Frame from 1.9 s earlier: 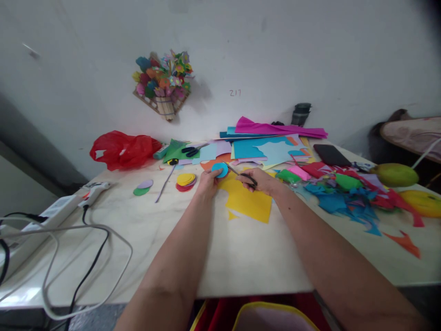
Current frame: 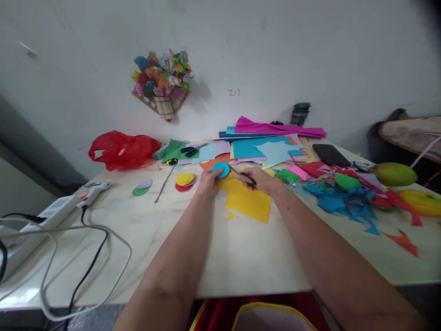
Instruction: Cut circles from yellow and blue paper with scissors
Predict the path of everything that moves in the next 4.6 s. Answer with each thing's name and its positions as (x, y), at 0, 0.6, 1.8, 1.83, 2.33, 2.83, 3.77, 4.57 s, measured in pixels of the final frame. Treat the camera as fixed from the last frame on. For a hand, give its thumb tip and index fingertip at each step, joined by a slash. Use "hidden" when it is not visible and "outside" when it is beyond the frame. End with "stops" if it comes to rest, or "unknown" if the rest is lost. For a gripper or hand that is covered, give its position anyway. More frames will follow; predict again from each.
black-handled scissors: (242, 175) (241, 174) (243, 174) (243, 174) (243, 176) (242, 184) stops
blue paper circle: (221, 170) (219, 170) (220, 167) (220, 167) (221, 167) (223, 171) (238, 169) (238, 169)
yellow paper circle: hidden hidden hidden hidden (223, 176) (225, 179) (196, 166) (184, 179)
left hand: (225, 169)/(223, 167) (223, 168)/(222, 166) (224, 166)/(222, 166) (224, 166)/(222, 167) (226, 164)/(224, 171) (229, 166)/(220, 178) (196, 162)/(197, 170) (220, 164)/(220, 167)
right hand: (233, 177)/(242, 181) (233, 178)/(242, 181) (233, 177)/(241, 180) (233, 177)/(241, 180) (241, 182)/(246, 181) (239, 177)/(241, 181) (243, 165)/(246, 170) (244, 166)/(246, 170)

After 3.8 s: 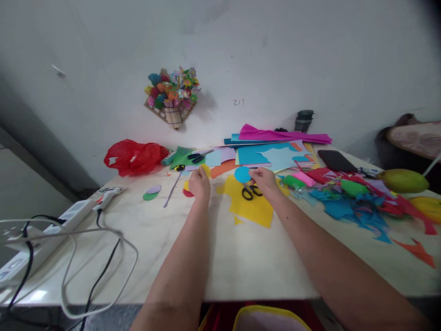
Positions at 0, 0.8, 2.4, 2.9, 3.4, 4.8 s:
black-handled scissors: (249, 189) (249, 189) (274, 199) (282, 196) (282, 168) (288, 188)
blue paper circle: (243, 175) (243, 175) hidden (230, 180) hidden (225, 180)
yellow paper circle: (203, 172) (192, 185) stops
yellow paper sheet: (252, 202) (252, 202) (252, 199) (252, 200) (255, 168) (254, 187)
left hand: (203, 168)/(204, 176) (226, 170)/(226, 173) unknown
right hand: (248, 171)/(251, 176) (249, 172)/(251, 176) (264, 185)/(262, 180) (263, 188)/(269, 185) (272, 159)/(270, 160) (266, 173)/(271, 173)

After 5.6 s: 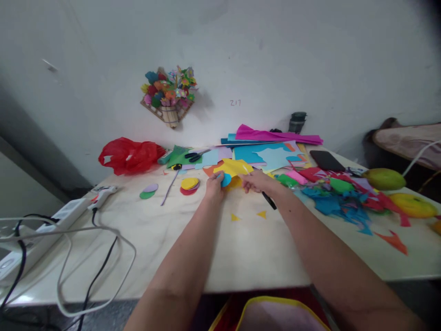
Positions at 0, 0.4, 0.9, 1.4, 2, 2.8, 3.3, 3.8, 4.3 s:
black-handled scissors: (266, 196) (257, 203) (257, 199) stops
blue paper circle: (225, 180) (229, 181) (239, 182) (240, 180) (239, 179) (237, 179) stops
left hand: (224, 172)/(222, 171) (228, 171)/(222, 170) (236, 175)/(236, 174) (230, 171)/(233, 174) (239, 172)/(235, 177) (237, 171)/(236, 181) (232, 169)/(232, 179) (231, 169)/(234, 177) (236, 173)/(232, 181)
right hand: (238, 175)/(243, 187) (230, 180)/(233, 188) (235, 179)/(245, 181) (236, 179)/(245, 181) (239, 178)/(246, 181) (240, 175)/(247, 179) (238, 175)/(246, 180) (238, 175)/(246, 180) (244, 169)/(245, 177)

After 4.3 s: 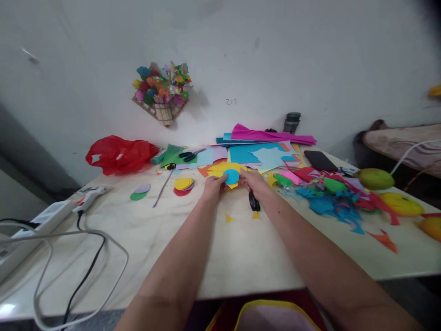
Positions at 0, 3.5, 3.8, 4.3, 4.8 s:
left hand: (231, 172)/(227, 181) (232, 172)/(227, 171) stops

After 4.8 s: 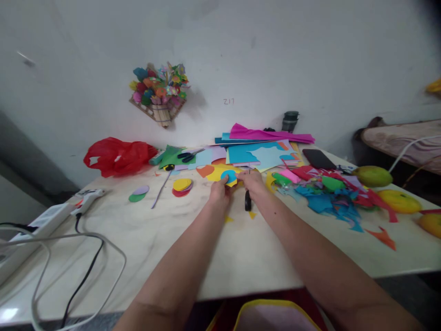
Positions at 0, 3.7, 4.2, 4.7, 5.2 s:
black-handled scissors: (247, 197) (250, 181) (242, 182) stops
blue paper circle: (229, 177) (215, 176) stops
left hand: (228, 175)/(226, 173) (216, 169)/(210, 176) (219, 170)/(214, 175) (220, 172)/(215, 172) (220, 171)/(216, 172)
right hand: (233, 174)/(241, 176) (246, 184)/(248, 188) (233, 183)/(241, 189) stops

